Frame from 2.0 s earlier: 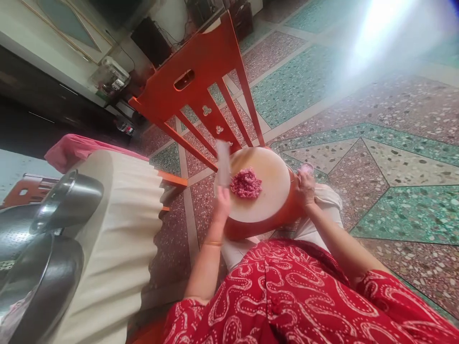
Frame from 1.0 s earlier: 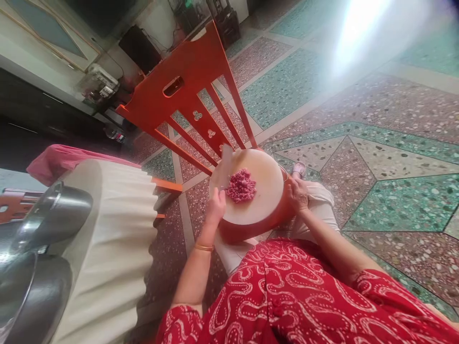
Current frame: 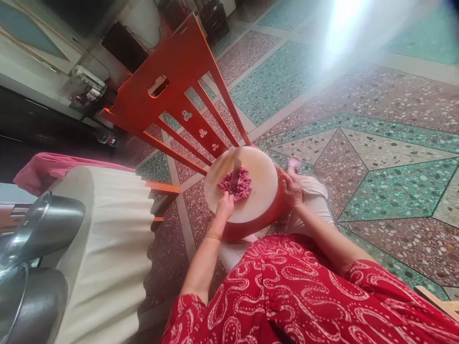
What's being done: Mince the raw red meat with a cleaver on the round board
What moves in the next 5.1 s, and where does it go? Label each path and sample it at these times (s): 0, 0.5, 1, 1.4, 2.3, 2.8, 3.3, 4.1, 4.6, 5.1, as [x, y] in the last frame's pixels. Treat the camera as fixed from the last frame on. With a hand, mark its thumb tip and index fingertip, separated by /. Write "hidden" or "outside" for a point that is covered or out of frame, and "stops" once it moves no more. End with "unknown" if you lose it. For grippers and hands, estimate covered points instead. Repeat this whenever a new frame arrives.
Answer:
steel cleaver: [235, 178] [229, 168] [223, 160] [235, 169] [236, 176] [232, 158] [242, 175] [240, 177] [227, 162] [230, 180]
left hand: [230, 194]/[229, 195] [227, 190]/[227, 190] [228, 186]/[228, 187] [234, 192]/[233, 192] [233, 194]/[232, 194] [232, 184]/[231, 184] [234, 193]/[234, 194] [234, 195]/[232, 194] [226, 189]/[225, 188] [223, 193]/[223, 196]

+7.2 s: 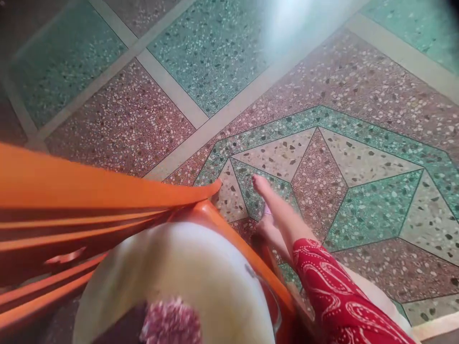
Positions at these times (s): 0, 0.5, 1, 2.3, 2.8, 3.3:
right hand: [254, 182]/[251, 180] [249, 178]/[247, 179] [241, 288]/[234, 282] outside outside outside

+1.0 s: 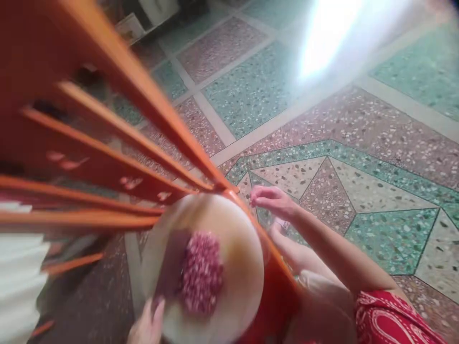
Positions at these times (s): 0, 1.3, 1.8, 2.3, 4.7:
steel cleaver: [172, 268] [168, 273] [166, 268] [160, 284] [123, 329]
left hand: [159, 300]/[162, 296] [169, 305]/[172, 293] [167, 303]/[172, 292] [164, 322]/[176, 313] outside/[183, 329]
right hand: [252, 200]/[248, 204] outside outside outside outside/[167, 335]

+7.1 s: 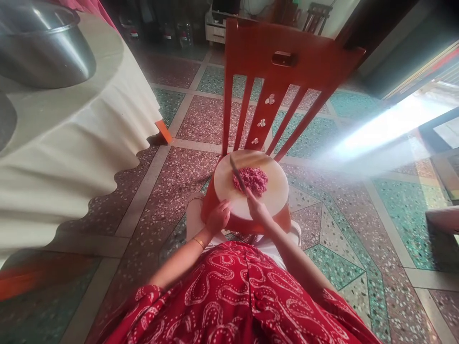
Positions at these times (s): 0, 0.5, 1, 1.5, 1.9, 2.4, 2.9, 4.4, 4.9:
steel cleaver: [238, 175] [242, 177] [237, 179] [239, 173] [242, 165] [243, 181] [249, 165] [256, 174] [250, 173]
right hand: [251, 201]/[250, 189] [251, 201]/[249, 189] [251, 203]/[250, 191] [250, 204]/[248, 191] [252, 202]/[252, 188] [254, 201]/[252, 190] [257, 198]/[257, 185] stops

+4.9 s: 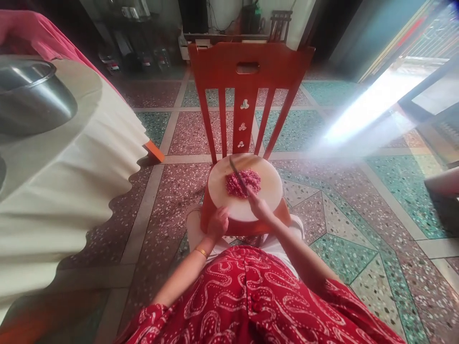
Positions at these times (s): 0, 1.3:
steel cleaver: [238, 176] [236, 165]

